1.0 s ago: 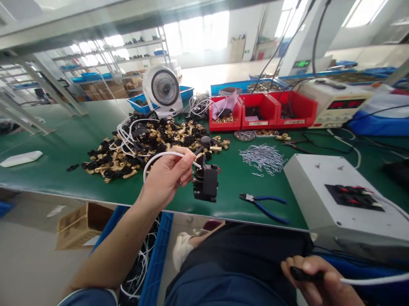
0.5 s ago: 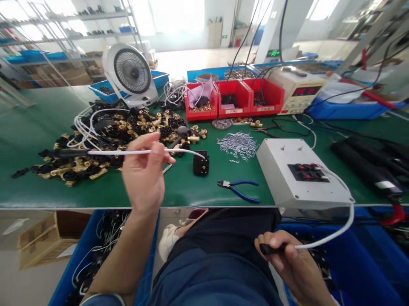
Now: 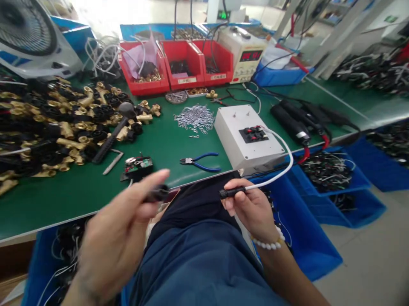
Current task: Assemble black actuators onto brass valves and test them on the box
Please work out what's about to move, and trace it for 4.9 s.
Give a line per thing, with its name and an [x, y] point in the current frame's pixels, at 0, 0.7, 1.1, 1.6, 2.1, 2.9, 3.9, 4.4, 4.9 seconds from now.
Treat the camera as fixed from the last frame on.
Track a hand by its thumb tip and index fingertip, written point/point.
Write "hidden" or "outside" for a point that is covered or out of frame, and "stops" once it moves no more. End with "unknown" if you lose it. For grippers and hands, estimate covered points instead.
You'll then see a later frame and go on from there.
black actuator with white cable: [138, 168] [138, 168] [138, 168] [138, 168] [133, 166] [148, 189] [162, 169] stops
white test lead with black connector: [233, 192] [235, 189] [236, 188] [230, 192] [217, 198] stops
brass valve with black collar: hidden hidden hidden hidden hidden hidden [65, 157] [74, 151] [80, 167]
left hand: [172, 201]/[181, 182] [201, 201]/[201, 195] [204, 200]/[202, 198] [206, 199]/[205, 201] [141, 163]/[127, 156] [186, 212]/[154, 168] [135, 160]/[138, 156] [90, 168]/[93, 152] [103, 168]/[82, 155]
right hand: [236, 192]/[225, 188] [238, 188]/[227, 185] [237, 189]/[226, 185] [231, 191]/[222, 189] [223, 208]/[227, 216] [238, 105]/[235, 114] [165, 175]/[168, 156] [176, 177]/[172, 166] [164, 200]/[161, 181]

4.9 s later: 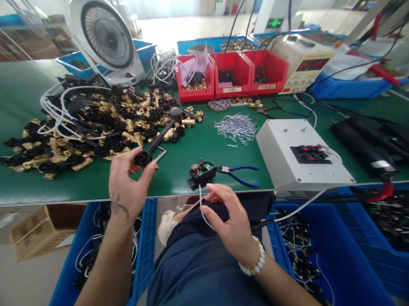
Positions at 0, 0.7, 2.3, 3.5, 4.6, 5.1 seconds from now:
black actuator with white cable: [203, 173] [203, 173] [204, 171] [212, 176] [205, 169] [212, 166]
brass valve with black collar: [143, 160] [217, 202] [216, 200] [219, 203] [213, 197] [220, 195]
left hand: [155, 163]/[142, 150] [229, 214]/[222, 185] [191, 168]/[198, 150] [206, 182]/[212, 153] [207, 188]/[200, 151] [228, 206]/[204, 158]
right hand: [202, 206]/[204, 187] [226, 207]/[209, 192] [223, 199]/[213, 191] [222, 202]/[218, 190] [219, 196]/[215, 184] [233, 190]/[226, 181]

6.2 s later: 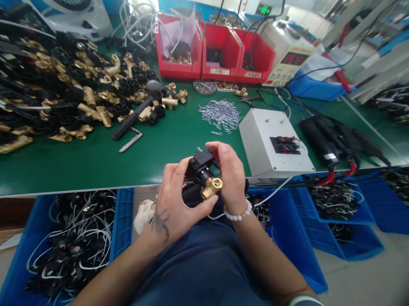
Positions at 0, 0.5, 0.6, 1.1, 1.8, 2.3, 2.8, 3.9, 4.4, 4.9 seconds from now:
black actuator with white cable: [201, 162] [191, 157] [191, 157] [188, 161] [194, 164] [193, 166] [186, 154] [191, 155] stops
brass valve with black collar: [210, 186] [200, 176] [200, 176] [198, 179] [207, 189] [206, 191] [195, 170] [197, 174] stops
small metal retaining clip: [217, 133] [211, 137] [211, 136] [198, 130] [188, 169] [186, 173] [186, 156] [192, 158] stops
blue-handled cutting pliers: [219, 161] [219, 161] [219, 161] [219, 161] hidden hidden [222, 162] [235, 148] [247, 142] [332, 109]
left hand: [210, 194]/[194, 159] [199, 183]/[185, 153] [199, 183]/[185, 153] [199, 185]/[182, 151] [208, 195]/[190, 152] [209, 196]/[193, 154] [195, 176]/[182, 144] [198, 181]/[190, 147] stops
right hand: [223, 143]/[213, 142] [218, 138]/[213, 140] [218, 138]/[213, 141] [202, 133]/[198, 134] [205, 161]/[199, 171] [204, 165]/[197, 179] [216, 169]/[219, 150] [234, 158]/[222, 151] [235, 147]/[231, 145] [230, 153]/[226, 142]

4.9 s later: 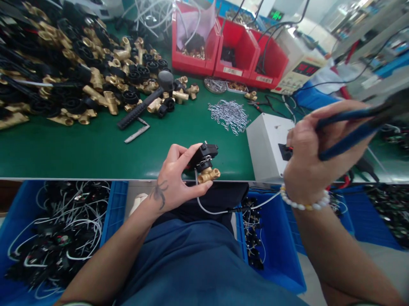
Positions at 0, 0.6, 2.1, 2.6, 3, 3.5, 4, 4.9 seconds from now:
brass valve with black collar: [208, 173] [208, 175] [209, 173] [208, 173] [212, 174] [214, 179] [213, 173] [212, 174]
blue-handled cutting pliers: [355, 124] [262, 140] [326, 121] [228, 162] [220, 157] [205, 168] [223, 159] [270, 154]
left hand: [208, 181]/[204, 145] [206, 181]/[202, 145] [207, 181]/[205, 146] [208, 180]/[205, 146] [212, 181]/[203, 163] [214, 183]/[210, 166] [212, 180]/[205, 164] [211, 180]/[202, 167]
right hand: [242, 156]/[239, 145] [250, 148]/[246, 144] [272, 135]/[270, 132] [235, 169]/[229, 167] [213, 161]/[212, 158] [219, 164]/[209, 163] [227, 155]/[221, 153] unknown

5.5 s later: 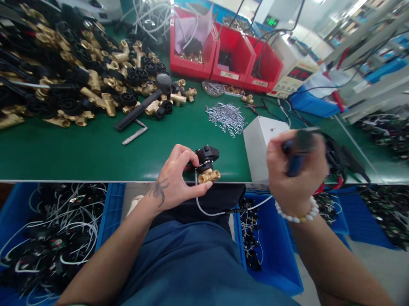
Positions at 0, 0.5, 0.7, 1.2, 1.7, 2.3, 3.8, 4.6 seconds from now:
blue-handled cutting pliers: [298, 151] [226, 166] [337, 149] [228, 167] [285, 152] [246, 161] [227, 175] [226, 169]
right hand: [257, 152]/[251, 147] [247, 160]/[237, 158] [271, 148]/[265, 146] [245, 163]/[236, 162] [256, 156]/[248, 153] [249, 163]/[242, 160] [213, 183]/[201, 165] [243, 165]/[237, 164]

